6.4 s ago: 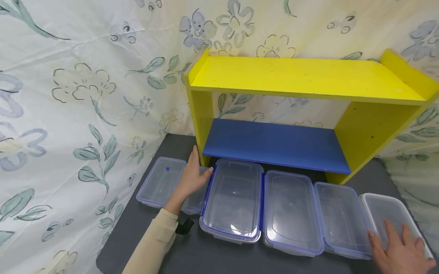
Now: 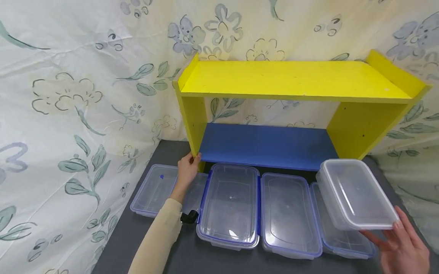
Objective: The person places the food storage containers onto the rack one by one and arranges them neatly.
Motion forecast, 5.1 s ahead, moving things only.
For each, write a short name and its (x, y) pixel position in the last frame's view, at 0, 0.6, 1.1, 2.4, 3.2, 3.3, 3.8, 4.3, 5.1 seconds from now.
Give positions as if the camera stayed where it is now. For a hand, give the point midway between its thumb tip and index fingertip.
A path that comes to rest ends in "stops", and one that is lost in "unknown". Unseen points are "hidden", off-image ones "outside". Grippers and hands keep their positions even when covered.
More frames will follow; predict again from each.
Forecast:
clear container with white-rimmed lid: (355, 195) (349, 186) (345, 182) (341, 172) (334, 160) (334, 159) (331, 153) (329, 149) (327, 143)
right hand: (397, 214) (390, 207) (385, 201) (368, 190) (359, 174) (359, 173) (355, 165) (352, 160) (348, 160)

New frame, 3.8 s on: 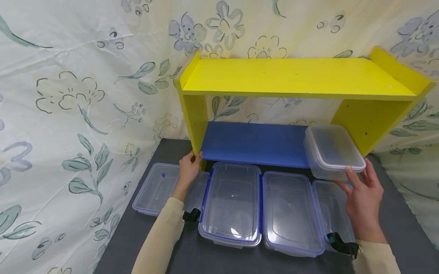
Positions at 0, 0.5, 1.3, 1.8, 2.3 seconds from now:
clear container with white-rimmed lid: (333, 151) (331, 148) (329, 142) stops
right hand: (357, 163) (355, 158) (351, 158) (355, 160) (356, 176)

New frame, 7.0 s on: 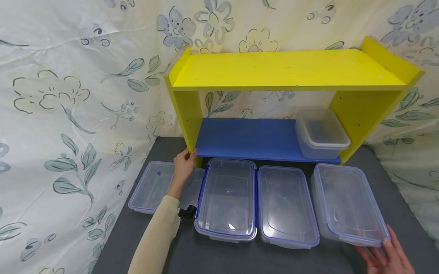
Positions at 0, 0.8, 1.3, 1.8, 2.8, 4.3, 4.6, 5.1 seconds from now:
medium clear container with blue-rimmed lid: (348, 204) (337, 197) (322, 193) (307, 190) (295, 179) (287, 160) (286, 156) (284, 150)
right hand: (390, 231) (373, 224) (359, 218) (344, 213) (329, 202) (313, 180) (311, 175) (308, 167)

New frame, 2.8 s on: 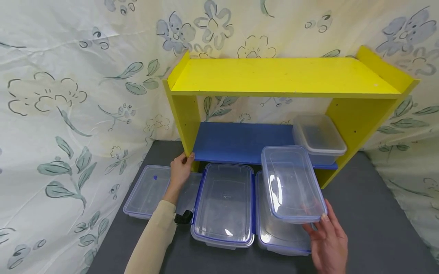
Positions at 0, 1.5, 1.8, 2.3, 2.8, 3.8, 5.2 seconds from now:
medium clear container with blue-rimmed lid: (292, 184) (285, 165) (284, 161) (281, 155) (280, 149) (277, 139) (276, 137)
right hand: (326, 208) (310, 185) (308, 180) (305, 172) (302, 164) (299, 153) (298, 160)

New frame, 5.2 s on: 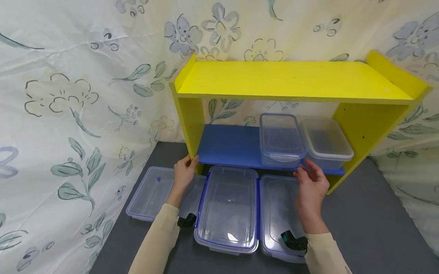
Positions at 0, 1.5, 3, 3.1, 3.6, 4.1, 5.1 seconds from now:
right hand: (304, 165) (316, 202) (320, 242) (320, 242) (323, 239) (328, 239) unknown

